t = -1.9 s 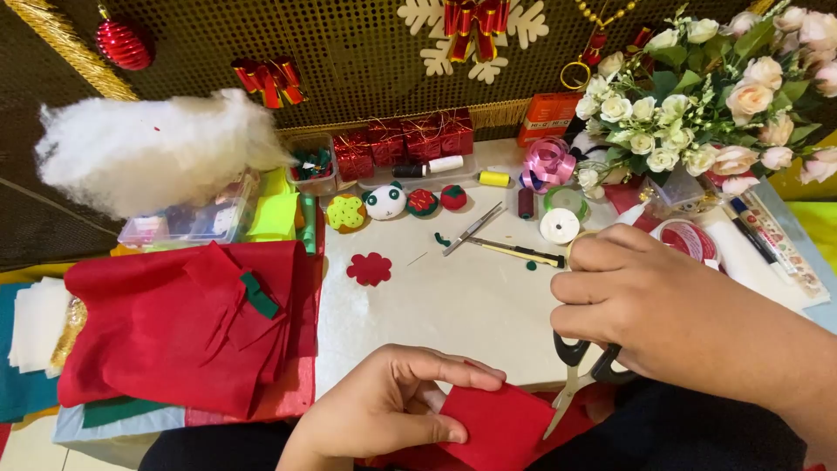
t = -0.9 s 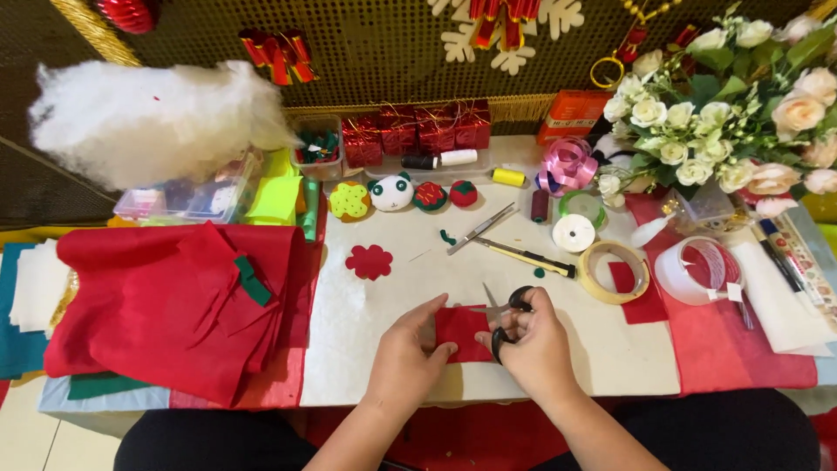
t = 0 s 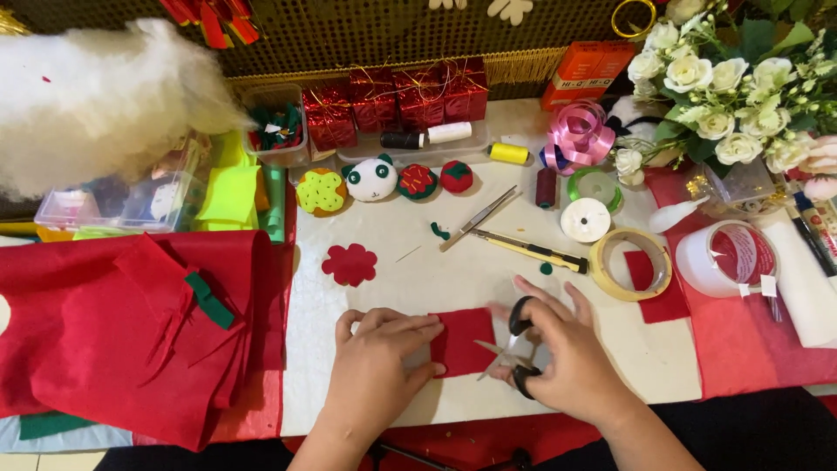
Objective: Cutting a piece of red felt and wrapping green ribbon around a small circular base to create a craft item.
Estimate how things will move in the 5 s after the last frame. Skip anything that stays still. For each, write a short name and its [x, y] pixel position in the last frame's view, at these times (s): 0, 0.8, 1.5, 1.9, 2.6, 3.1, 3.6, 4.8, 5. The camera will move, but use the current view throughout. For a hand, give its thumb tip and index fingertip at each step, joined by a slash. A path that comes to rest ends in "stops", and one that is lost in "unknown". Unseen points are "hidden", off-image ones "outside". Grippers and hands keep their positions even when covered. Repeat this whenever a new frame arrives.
black-handled scissors: [514, 351] [560, 321] stops
white round ribbon spool: [586, 220] [586, 220] [462, 342] [468, 335] [562, 229] stops
left hand: [439, 370]/[439, 328] [401, 370]/[391, 323] [431, 380]/[435, 363] [431, 383]/[437, 369] stops
right hand: [487, 376]/[520, 337] [568, 251]/[610, 217] [462, 371]/[456, 309] [469, 363]/[464, 306] [581, 199]/[611, 180] [603, 205]/[614, 190] [566, 270]/[567, 246] [627, 304]/[634, 219] [626, 299]/[632, 222]

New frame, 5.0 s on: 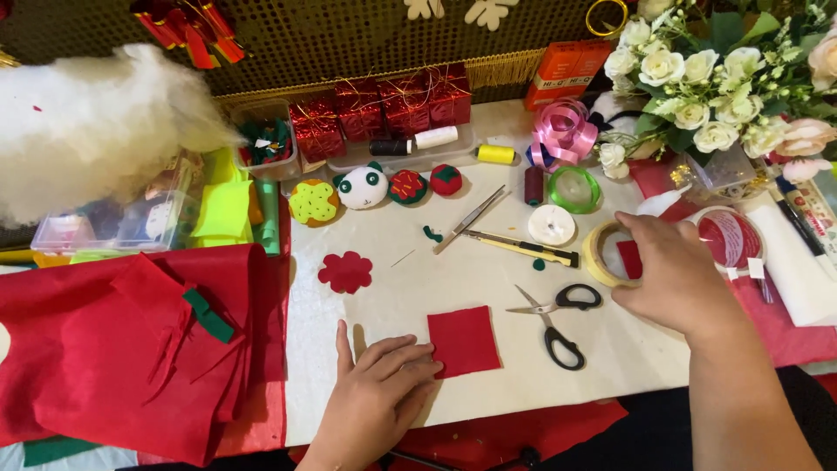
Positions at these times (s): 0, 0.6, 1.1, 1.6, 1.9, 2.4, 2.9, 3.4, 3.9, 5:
loose pink ribbon coil: [562, 135] [562, 135] [562, 135] [562, 135] [562, 135] [561, 131] [562, 131] [542, 114] [557, 188] [455, 339]
left hand: [428, 380]/[439, 369] [429, 382]/[438, 373] [430, 381]/[437, 372] [429, 383]/[438, 374] [430, 382]/[439, 371] [431, 377]/[438, 370] [430, 378]/[439, 371] [431, 381]/[438, 367] [430, 376]/[439, 360] [448, 350]/[419, 319]
right hand: [617, 290]/[619, 214] [616, 292]/[618, 215] [614, 291]/[618, 215] [607, 290]/[611, 214] [571, 168]/[597, 147] [586, 128]/[593, 117] [584, 158]/[584, 137] [545, 128]/[544, 130] [601, 209]/[589, 208] [485, 345]/[482, 335]

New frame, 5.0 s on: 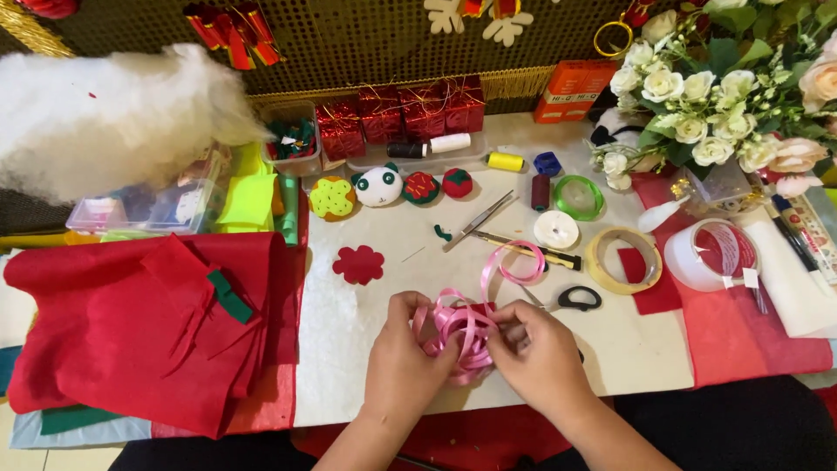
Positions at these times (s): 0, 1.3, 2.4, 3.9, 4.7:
green ribbon ring: [578, 198] [578, 198] [578, 198] [610, 181] [463, 348]
loose pink ribbon coil: [460, 330] [520, 309] outside [541, 129] [541, 129]
left hand: [454, 340]/[427, 309] [446, 374]/[445, 315] [435, 341]/[433, 315] [443, 353]/[441, 324] [443, 357]/[443, 319]
right hand: [489, 338]/[487, 328] [524, 342]/[511, 290] outside/[572, 10] [611, 213]/[615, 198] [484, 383]/[483, 362]

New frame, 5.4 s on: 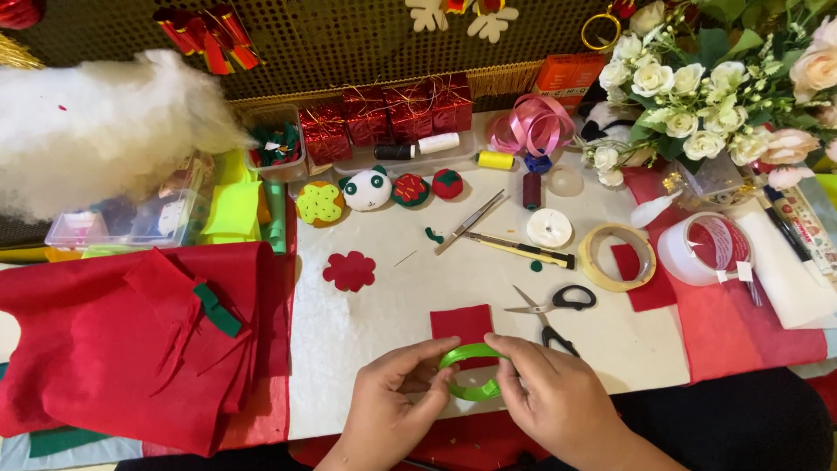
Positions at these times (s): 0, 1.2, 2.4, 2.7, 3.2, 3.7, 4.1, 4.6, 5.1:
white round ribbon spool: [549, 228] [549, 228] [549, 228] [549, 228] [549, 228] [549, 228] [549, 228] [547, 245] [447, 379]
green ribbon ring: [473, 372] [462, 336] [460, 334] [469, 374] [451, 413] [473, 359] [466, 357] [437, 354] [426, 363]
left hand: [448, 377]/[457, 342] [450, 365]/[435, 311] [478, 380]/[444, 307] [483, 394]/[469, 329] [467, 403]/[469, 388] [485, 398]/[473, 380] [434, 365]/[444, 371] [416, 345]/[432, 352] [446, 406]/[428, 371]
right hand: [505, 366]/[490, 338] [484, 364]/[472, 311] [506, 356]/[502, 319] [508, 388]/[519, 370] [493, 415]/[505, 369] [496, 389]/[520, 360] [551, 256]/[553, 234] [551, 264]/[582, 223] [459, 429]/[469, 426]

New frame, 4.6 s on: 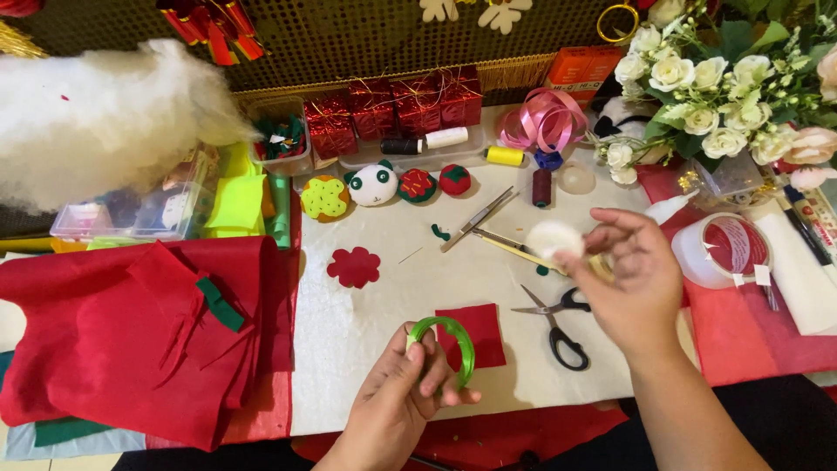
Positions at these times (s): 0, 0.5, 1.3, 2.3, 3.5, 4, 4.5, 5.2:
white round ribbon spool: [556, 243] [449, 380] [462, 379] [446, 397] [455, 383] [462, 368] [459, 359] [432, 341]
green ribbon ring: [441, 353] [434, 362] [429, 361] [442, 369] [455, 365] [461, 359] [460, 352] [427, 331]
left hand: [419, 343]/[435, 350] [449, 407]/[431, 370] [452, 426]/[418, 358] [443, 407]/[444, 367] [448, 378]/[443, 356] [459, 399]/[449, 337] [462, 380]/[448, 332] [419, 351]/[407, 315]
right hand: [560, 263]/[593, 221] [462, 431]/[472, 428] [483, 392]/[475, 355] [483, 404]/[473, 369] [477, 423]/[478, 371] [485, 393]/[483, 353] [475, 386]/[483, 351] [521, 350]/[516, 293]

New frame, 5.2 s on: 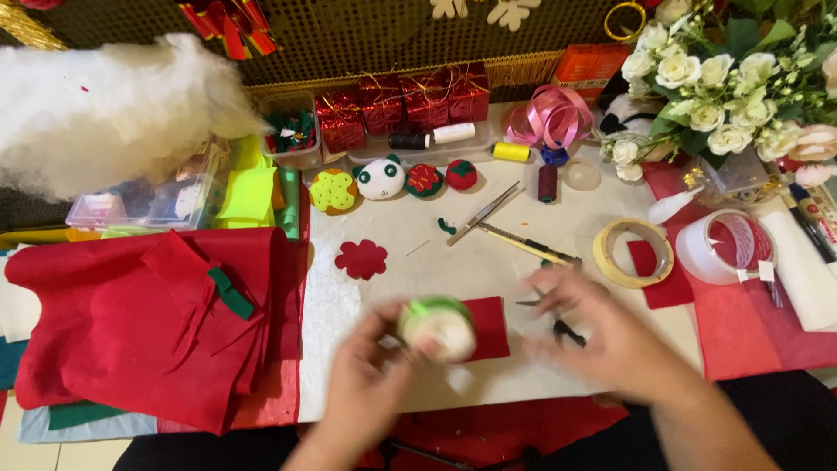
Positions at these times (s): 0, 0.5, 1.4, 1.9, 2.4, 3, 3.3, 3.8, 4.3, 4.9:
white round ribbon spool: [442, 335] [357, 296] [357, 296] [357, 296] [357, 296] [357, 296] [357, 296] [357, 296] [383, 324] [460, 401]
green ribbon ring: [437, 326] [360, 296] [359, 298] [359, 298] [359, 298] [359, 298] [359, 298] [359, 298] [386, 318] [464, 389]
yellowish masking tape roll: [633, 253] [559, 267] [476, 312] [475, 316] [474, 316] [474, 317] [473, 314] [530, 308] [586, 242] [586, 242]
left hand: [431, 344]/[419, 309] [390, 312]/[370, 277] [472, 370]/[439, 294] [471, 376]/[439, 302] [470, 371]/[439, 298] [467, 358]/[437, 292] [467, 349]/[437, 287] [466, 342]/[445, 310] [412, 343]/[373, 287] [473, 407]/[455, 379]
right hand: [530, 345]/[526, 289] [585, 333]/[550, 302] [496, 368]/[496, 290] [494, 370]/[496, 288] [495, 369]/[495, 290] [501, 375]/[498, 292] [495, 368]/[497, 290] [508, 349]/[510, 300] [547, 314]/[577, 261] [481, 415]/[496, 395]

